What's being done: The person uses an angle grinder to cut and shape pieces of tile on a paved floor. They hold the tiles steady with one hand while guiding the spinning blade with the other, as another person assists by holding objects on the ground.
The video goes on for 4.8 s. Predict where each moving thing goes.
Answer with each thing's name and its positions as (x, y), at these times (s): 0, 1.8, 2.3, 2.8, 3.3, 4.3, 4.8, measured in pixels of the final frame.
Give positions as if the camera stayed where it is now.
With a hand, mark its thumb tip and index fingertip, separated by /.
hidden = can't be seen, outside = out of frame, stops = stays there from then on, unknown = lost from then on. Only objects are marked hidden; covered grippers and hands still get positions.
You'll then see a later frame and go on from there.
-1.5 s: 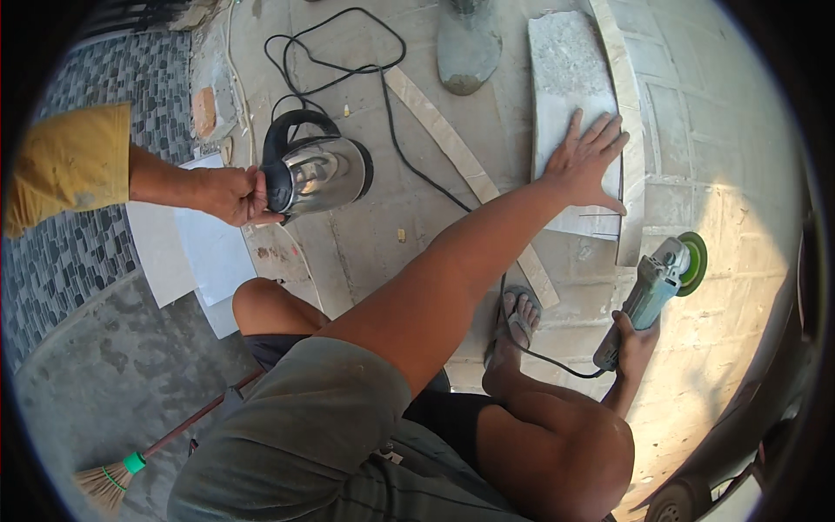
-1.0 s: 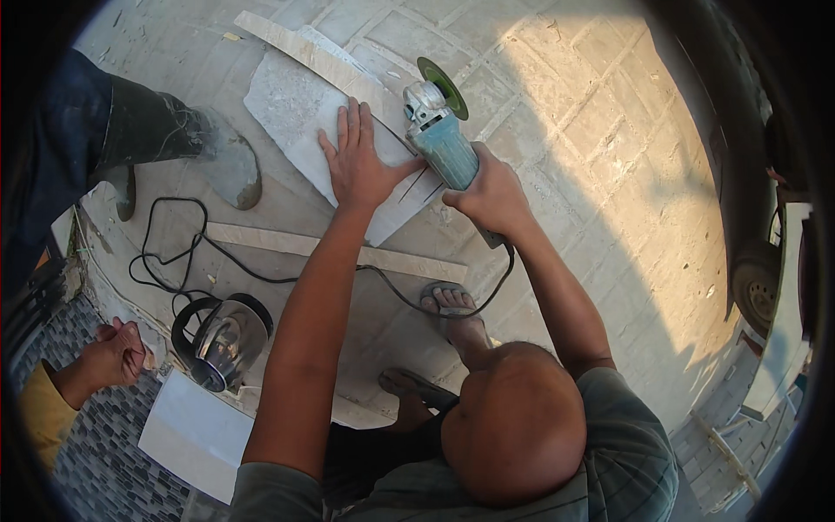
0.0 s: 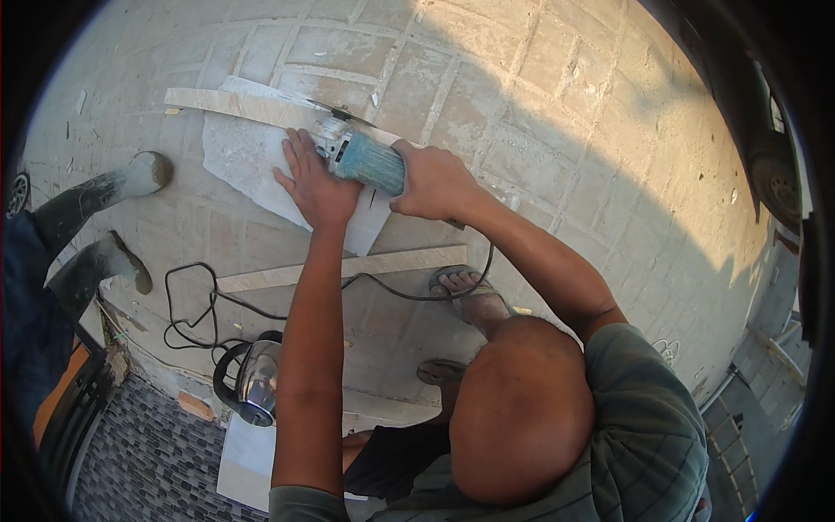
teal angle grinder with green disc: (368, 161) (393, 167) (399, 168) (415, 173) (404, 172) (428, 184) (389, 165)
right hand: (398, 204)/(401, 156) (425, 209)/(423, 160) (429, 211)/(428, 164) (442, 217)/(441, 170) (435, 215)/(435, 168) (457, 224)/(458, 180) (419, 204)/(420, 157)

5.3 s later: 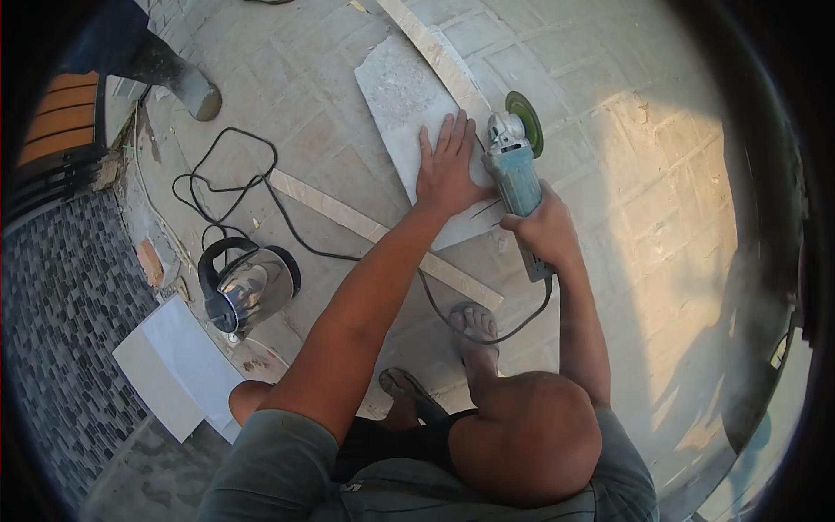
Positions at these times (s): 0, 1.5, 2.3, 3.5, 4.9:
teal angle grinder with green disc: (518, 180) (580, 288) (582, 303) (581, 295) (665, 304)
long beige tile strip: (453, 74) (384, 191) (377, 165) stops
long beige tile strip: (378, 234) (378, 234) (378, 234) (348, 277) (443, 192)
left hand: (495, 189)/(469, 122) (388, 242)/(412, 228) (395, 243)/(394, 209) (342, 289)/(345, 270) (463, 212)/(437, 173)
right hand: (509, 222)/(527, 195) (557, 316)/(570, 301) (553, 331)/(567, 314) (553, 324)/(566, 305) (641, 303)/(648, 292)

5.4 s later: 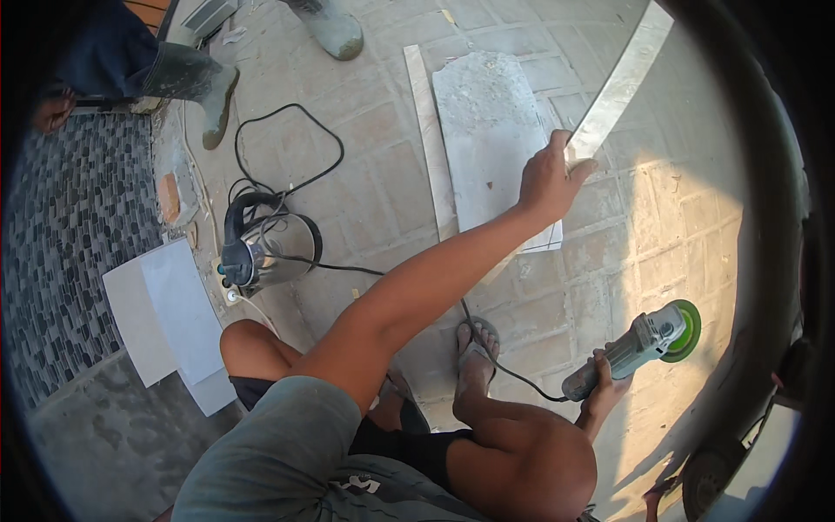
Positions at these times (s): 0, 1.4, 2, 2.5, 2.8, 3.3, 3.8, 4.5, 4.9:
teal angle grinder with green disc: (635, 347) (605, 323) (601, 313) (565, 262) (547, 213) (540, 199) (539, 199) (540, 201) (541, 207)
long beige tile strip: (571, 157) (533, 172) (543, 175) (539, 169) (535, 171) (534, 171) (537, 164) stops
left hand: (588, 166)/(565, 142) (524, 210)/(518, 165) (535, 213)/(538, 162) (528, 225)/(532, 161) (515, 214)/(524, 161) (510, 201)/(523, 166) (514, 205)/(526, 168) (516, 207)/(527, 168) (518, 214)/(530, 167)
right hand: (596, 355)/(614, 344) (572, 342)/(595, 327) (571, 331)/(598, 317) (547, 295)/(572, 270) (531, 255)/(555, 236) (530, 243)/(548, 230) (529, 242)/(550, 229) (530, 244)/(551, 229) (534, 249)/(554, 235)

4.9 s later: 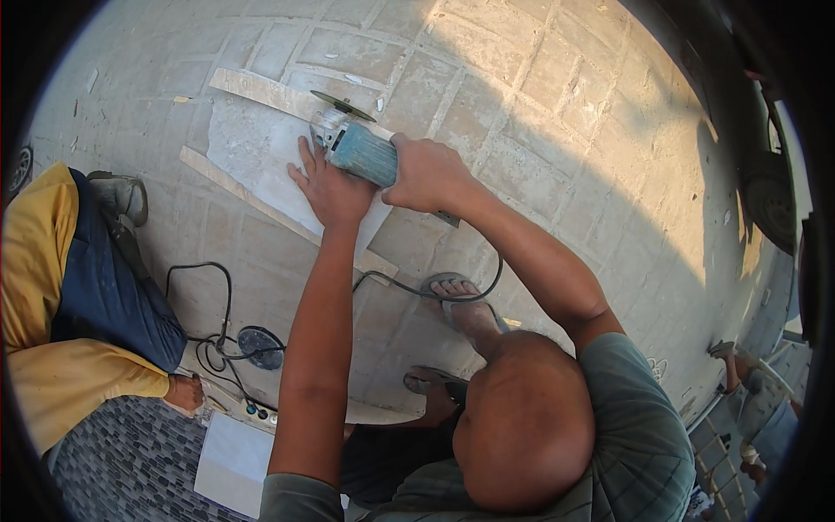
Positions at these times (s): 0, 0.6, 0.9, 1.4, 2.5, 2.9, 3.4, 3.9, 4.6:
teal angle grinder with green disc: (365, 154) (364, 152) (370, 155) (373, 157) (389, 162) stops
right hand: (395, 192)/(405, 158) (391, 196)/(403, 158) (395, 198)/(407, 160) (405, 197)/(413, 162) (416, 205)/(423, 165) stops

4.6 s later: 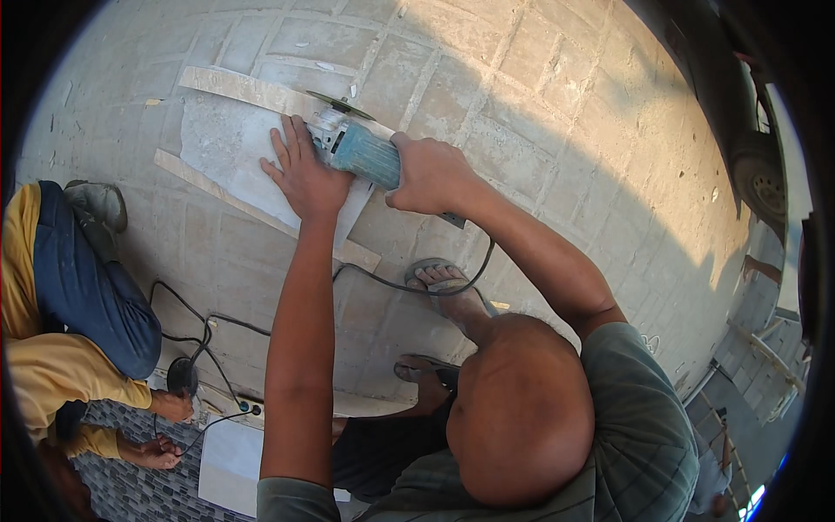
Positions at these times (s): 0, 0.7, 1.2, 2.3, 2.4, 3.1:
teal angle grinder with green disc: (367, 154) (376, 155) (385, 158) (487, 157) (492, 155) (500, 129)
long beige tile strip: (313, 108) (313, 108) (313, 107) (321, 114) (323, 115) (336, 146)
left hand: (346, 155)/(298, 117) (349, 155)/(298, 115) (349, 154)/(297, 115) (371, 151)/(302, 114) (373, 152)/(309, 111) (415, 212)/(407, 164)
right hand: (396, 197)/(403, 153) (404, 201)/(409, 154) (412, 203)/(418, 161) (483, 207)/(490, 169) (485, 204)/(493, 168) (482, 136)/(475, 135)

